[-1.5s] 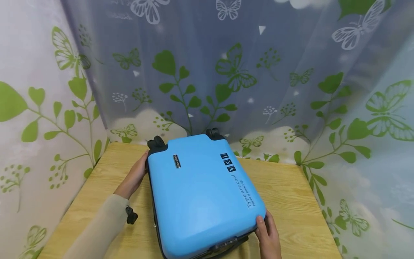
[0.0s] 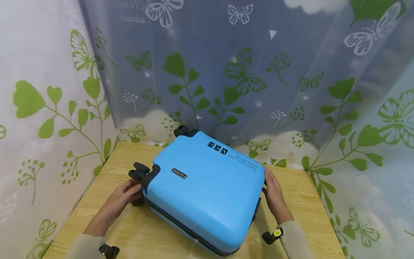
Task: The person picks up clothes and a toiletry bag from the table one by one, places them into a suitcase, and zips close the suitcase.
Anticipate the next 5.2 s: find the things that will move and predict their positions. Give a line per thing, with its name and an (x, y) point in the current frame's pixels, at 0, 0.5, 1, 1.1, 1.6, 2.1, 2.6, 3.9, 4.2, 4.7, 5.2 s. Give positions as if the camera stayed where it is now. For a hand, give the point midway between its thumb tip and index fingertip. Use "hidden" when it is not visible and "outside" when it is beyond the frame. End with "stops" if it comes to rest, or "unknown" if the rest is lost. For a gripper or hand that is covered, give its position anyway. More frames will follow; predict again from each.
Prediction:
light blue hard-shell suitcase: (204, 190) (207, 187) (207, 187) (207, 187) (207, 186) (206, 181) (208, 176) stops
left hand: (147, 179) (148, 182) (148, 168) (149, 165) (151, 162) (151, 165) (154, 168) (175, 172) (191, 183) (210, 209) (216, 219)
right hand: (261, 165) (262, 162) (260, 181) (259, 185) (258, 188) (256, 178) (256, 166) (248, 185) (248, 187) (246, 192) (244, 194)

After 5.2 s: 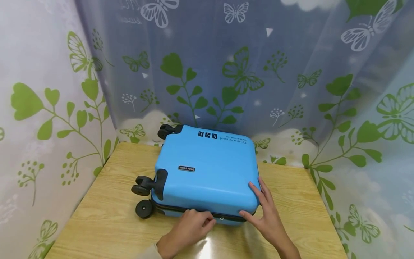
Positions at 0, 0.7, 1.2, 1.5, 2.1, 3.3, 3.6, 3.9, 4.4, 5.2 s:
left hand: (216, 218) (219, 224) (207, 218) (191, 216) (172, 212) (150, 200) (142, 184) (147, 169) (154, 164) (161, 177)
right hand: (243, 192) (243, 194) (244, 195) (243, 194) (243, 195) (244, 195) (246, 191) (250, 189) (254, 190) (263, 180)

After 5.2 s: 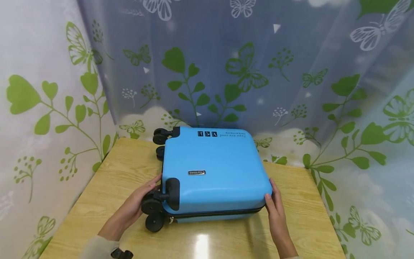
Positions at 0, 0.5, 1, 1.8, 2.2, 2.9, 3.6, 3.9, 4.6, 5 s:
left hand: (162, 175) (163, 181) (163, 203) (180, 224) (181, 226) (178, 223) (166, 214) (158, 210) (169, 216) (169, 214)
right hand: (265, 180) (268, 177) (249, 182) (217, 187) (198, 193) (179, 201) stops

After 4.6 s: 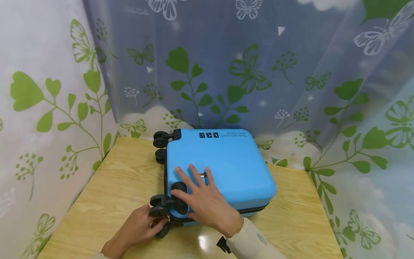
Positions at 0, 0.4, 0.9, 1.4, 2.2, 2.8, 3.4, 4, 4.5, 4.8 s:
light blue hard-shell suitcase: (218, 175) (217, 174) (219, 176) (219, 177) (219, 178) (219, 179) (218, 178) (209, 179) stops
left hand: (170, 216) (169, 215) (158, 191) (161, 184) (153, 163) (163, 140) (165, 143) (152, 162) (150, 166) (154, 156)
right hand: (182, 201) (182, 202) (184, 206) (190, 212) (214, 199) (257, 190) (264, 186) (259, 166) (253, 174) (245, 188)

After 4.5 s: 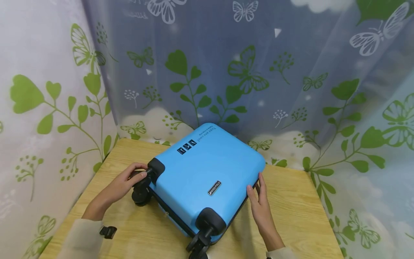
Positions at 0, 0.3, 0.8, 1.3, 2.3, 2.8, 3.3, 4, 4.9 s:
light blue hard-shell suitcase: (206, 179) (206, 179) (205, 177) (203, 175) (201, 171) stops
left hand: (150, 167) (154, 157) (155, 160) (152, 168) (156, 175) (166, 178) (190, 208) (192, 221) (150, 211)
right hand: (252, 174) (244, 188) (243, 184) (243, 176) (241, 160) (225, 179) (217, 193) (221, 194) (224, 194)

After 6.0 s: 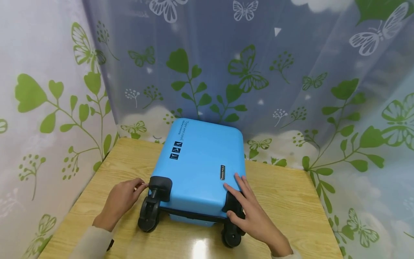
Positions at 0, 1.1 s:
left hand: (149, 183) (161, 158)
right hand: (224, 193) (245, 169)

